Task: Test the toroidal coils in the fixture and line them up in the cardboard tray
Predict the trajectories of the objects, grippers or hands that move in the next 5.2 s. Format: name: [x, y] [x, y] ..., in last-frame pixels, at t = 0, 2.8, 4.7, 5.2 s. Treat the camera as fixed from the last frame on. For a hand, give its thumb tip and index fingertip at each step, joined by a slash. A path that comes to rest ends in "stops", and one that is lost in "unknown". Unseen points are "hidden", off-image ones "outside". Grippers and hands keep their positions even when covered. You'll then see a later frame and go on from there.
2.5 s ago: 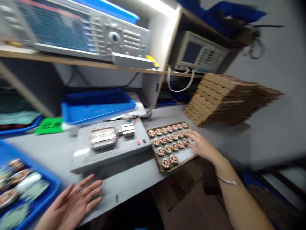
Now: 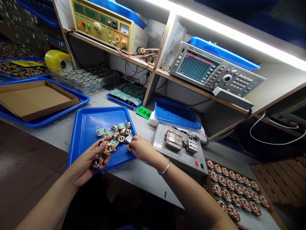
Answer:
copper toroidal coil: [130, 147] [273, 217] [268, 212] [268, 212]
copper toroidal coil: hidden [162, 166] [217, 143] [284, 218]
copper toroidal coil: hidden [157, 175] [146, 171] hidden
left hand: [108, 145]/[111, 138] [164, 164]/[164, 159] [153, 161]/[152, 158] unknown
right hand: [131, 149]/[130, 148] [274, 207]/[267, 192] [214, 150]/[215, 138] [284, 222]/[276, 210]

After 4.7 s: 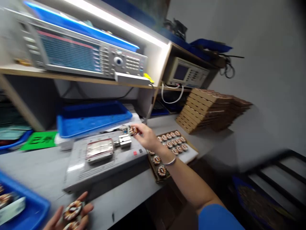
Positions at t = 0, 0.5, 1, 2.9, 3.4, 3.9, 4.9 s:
copper toroidal coil: [133, 130] [192, 145] [190, 147] stops
copper toroidal coil: [73, 211] hidden hidden [152, 138] [179, 163] [176, 165] hidden
copper toroidal coil: [71, 227] hidden hidden hidden hidden outside [78, 215]
right hand: [137, 136]/[133, 125] [193, 146]/[189, 142] [187, 143]/[181, 135] [152, 144]/[149, 134] [181, 166]/[175, 161] [179, 167]/[173, 160] [89, 215]/[76, 207]

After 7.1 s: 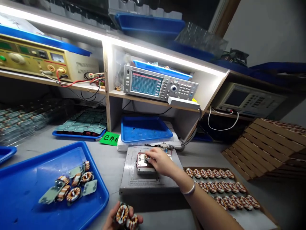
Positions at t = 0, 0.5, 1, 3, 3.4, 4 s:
copper toroidal coil: [149, 158] [148, 158] [151, 160] [244, 219] [242, 220] [246, 224]
copper toroidal coil: [132, 222] hidden hidden hidden [134, 221] [125, 214]
right hand: [149, 160]/[144, 155] [149, 160]/[143, 154] [154, 161]/[148, 153] [251, 228]/[236, 212] [247, 225]/[235, 215] [123, 228]/[119, 211]

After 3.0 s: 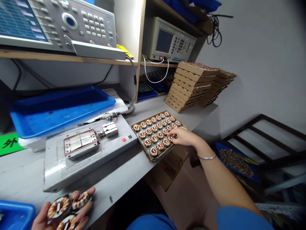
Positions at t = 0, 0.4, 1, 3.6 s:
copper toroidal coil: hidden [81, 201] [54, 211] [176, 134]
copper toroidal coil: hidden [58, 208] hidden [85, 199]
copper toroidal coil: hidden [66, 227] outside [71, 226]
right hand: [173, 140]/[167, 136] [172, 140]/[167, 138] [48, 228]/[33, 221] [172, 133]/[164, 130]

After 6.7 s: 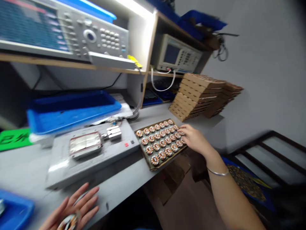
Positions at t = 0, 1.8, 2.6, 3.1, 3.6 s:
copper toroidal coil: hidden [80, 139] [171, 122] [189, 135] [189, 135]
right hand: [182, 137]/[175, 133] [80, 143]/[72, 137] [170, 127]/[166, 121] [189, 138]/[187, 136] [190, 139]/[187, 136]

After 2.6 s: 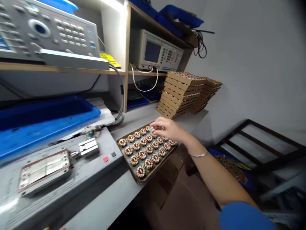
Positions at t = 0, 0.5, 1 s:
copper toroidal coil: [154, 128] [176, 137] [176, 137]
right hand: [153, 134]/[148, 128] [176, 140]/[174, 138] [177, 141]/[174, 138]

